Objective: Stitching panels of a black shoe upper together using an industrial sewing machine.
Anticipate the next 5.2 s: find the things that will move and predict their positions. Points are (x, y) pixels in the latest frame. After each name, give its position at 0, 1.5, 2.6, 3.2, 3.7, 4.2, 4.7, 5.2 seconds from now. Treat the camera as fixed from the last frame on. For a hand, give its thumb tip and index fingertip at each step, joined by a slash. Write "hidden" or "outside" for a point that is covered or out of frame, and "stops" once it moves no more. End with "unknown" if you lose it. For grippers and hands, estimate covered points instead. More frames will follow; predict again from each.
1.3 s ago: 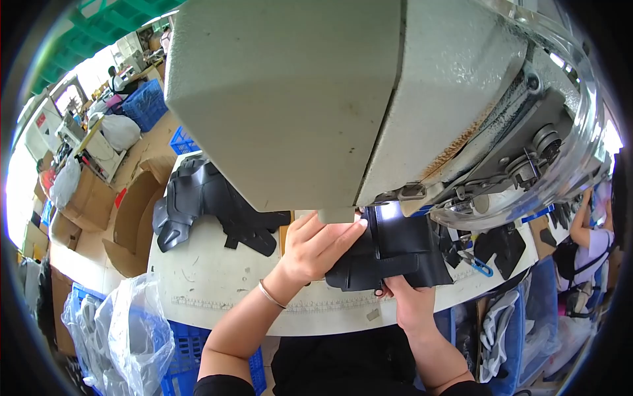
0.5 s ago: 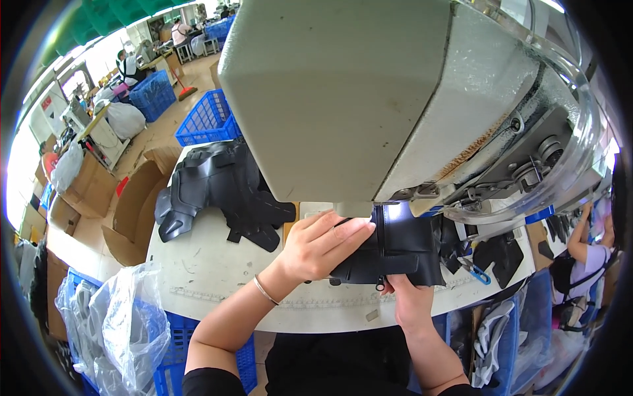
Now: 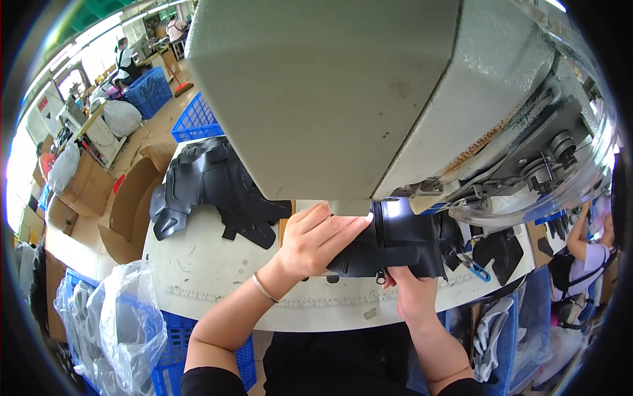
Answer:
black shoe upper with zipper and strap: (388, 244) (396, 241) (389, 231) (390, 224) (386, 218) (383, 216) (386, 216) (387, 211)
left hand: (348, 237)/(363, 216) (344, 239)/(360, 228) (349, 232)/(364, 222) (347, 229)/(362, 215) (339, 228)/(357, 218) (355, 233)/(368, 220) (358, 227)/(366, 225) (353, 226)/(364, 218)
right hand: (390, 258)/(387, 254) (388, 253)/(384, 249) (389, 234)/(386, 229) (388, 237)/(380, 241) (387, 230)/(382, 226) (388, 236)/(390, 236) (386, 237)/(388, 238) (387, 229)/(389, 230)

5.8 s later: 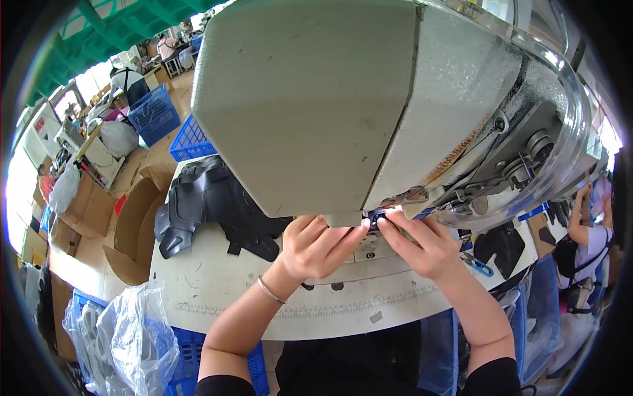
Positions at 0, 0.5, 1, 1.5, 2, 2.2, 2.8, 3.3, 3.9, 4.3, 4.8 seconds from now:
black shoe upper with zipper and strap: (376, 217) (370, 215) (370, 215) (308, 237) (331, 322) (334, 331) (321, 331) (324, 311) (278, 341) (272, 350) (358, 324)
left hand: (350, 227)/(358, 223) (352, 218)/(346, 221) (344, 221)/(350, 219) (304, 252)/(305, 250) (329, 331)/(325, 306) (352, 337)/(351, 322) (355, 338)/(351, 323) (334, 318)/(333, 305) (284, 311)/(289, 321) (280, 319)/(281, 329) (304, 335)/(324, 339)
right hand: (397, 227)/(389, 219) (393, 218)/(389, 215) (390, 211)/(392, 209) (338, 287)/(334, 274) (377, 316)/(375, 301) (391, 322)/(391, 301) (367, 323)/(370, 309) (386, 320)/(397, 281) (339, 382)/(320, 374) (336, 386)/(316, 382) (403, 338)/(400, 323)

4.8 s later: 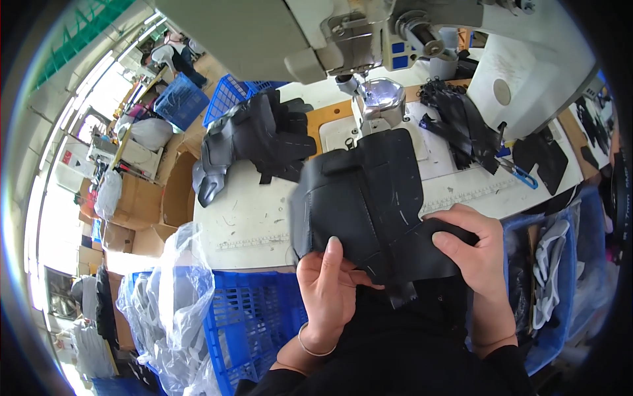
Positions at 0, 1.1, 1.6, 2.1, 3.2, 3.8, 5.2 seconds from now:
black shoe upper with zipper and strap: (371, 213) (241, 148) (259, 142) (253, 134) (253, 134) hidden hidden
left hand: (323, 241)/(346, 246) (234, 145)/(238, 140) (235, 132)/(246, 132) (256, 165)/(246, 157) (300, 232)/(298, 212) (295, 224)/(291, 207) (319, 202)/(314, 183)
right hand: (433, 241)/(427, 221) (497, 239)/(489, 226) (499, 335)/(487, 331) unknown

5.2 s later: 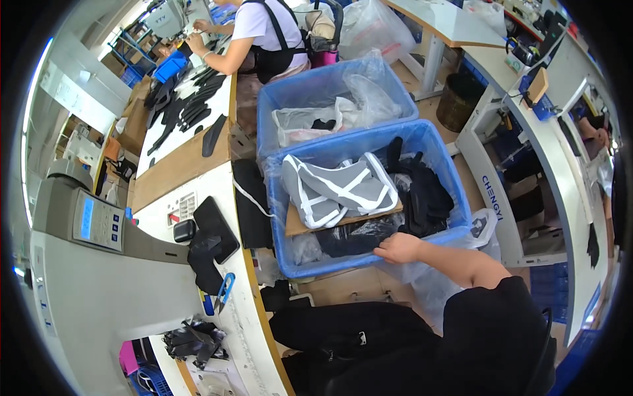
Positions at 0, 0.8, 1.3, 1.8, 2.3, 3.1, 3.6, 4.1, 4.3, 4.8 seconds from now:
bunch of black cut shoe panels: (427, 198) (427, 198) (427, 198) (427, 198) (432, 183) (435, 135) (435, 134) (425, 191) stops
right hand: (386, 259)/(383, 253) (387, 261)/(386, 250) (388, 260)/(388, 249) (401, 233)/(416, 200) (455, 182)/(449, 167) (466, 140)/(462, 124) (461, 143)/(458, 127) (417, 230)/(414, 216) (424, 239)/(419, 220) (432, 220)/(438, 199)

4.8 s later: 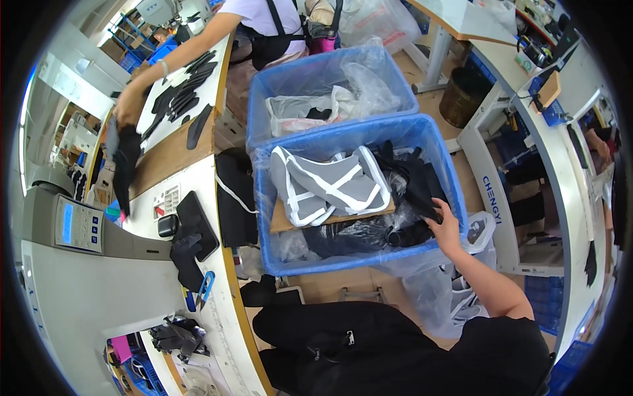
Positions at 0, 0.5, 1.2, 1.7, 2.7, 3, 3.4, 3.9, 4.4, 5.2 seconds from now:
bunch of black cut shoe panels: (423, 190) (398, 198) hidden hidden hidden hidden hidden hidden hidden hidden
black shoe upper with open side panels: hidden (161, 173) (181, 150) (92, 105) outside outside outside outside outside outside
black zipper strip: hidden hidden hidden hidden hidden hidden hidden hidden (188, 371) outside
right hand: (427, 221)/(434, 199) (334, 204)/(330, 177) (178, 146)/(183, 146) (92, 94)/(96, 88) (249, 381)/(217, 366) (249, 370)/(246, 360) (174, 340)/(172, 333) (168, 314)/(164, 308) (179, 371)/(185, 373) outside

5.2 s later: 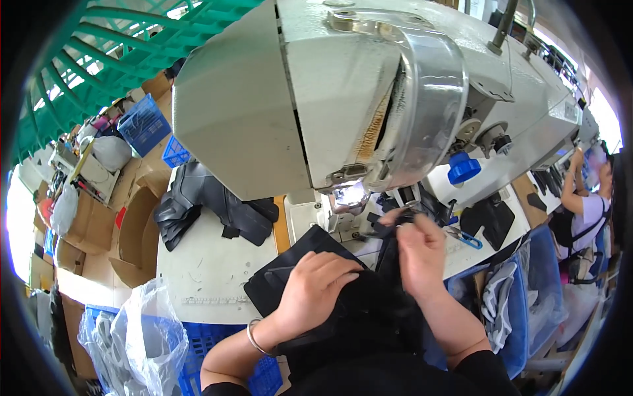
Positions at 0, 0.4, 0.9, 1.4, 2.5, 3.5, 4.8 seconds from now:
black shoe upper with open side panels: (341, 292) (327, 268) (323, 264) (320, 262) (320, 257) stops
black zipper strip: (392, 238) (361, 232) (360, 236) (358, 237) (354, 235) (362, 230) (361, 234)
left hand: (353, 277)/(355, 269) (330, 227)/(324, 222) (326, 222)/(323, 208) (335, 206)/(328, 192) (330, 205)/(322, 188) (338, 203)/(331, 186) (332, 204)/(327, 184)
right hand: (399, 224)/(387, 218) (353, 224)/(363, 239) (354, 224)/(365, 239) (353, 217)/(369, 239) (349, 211)/(348, 217) (367, 199)/(368, 195) (356, 214)/(355, 195)

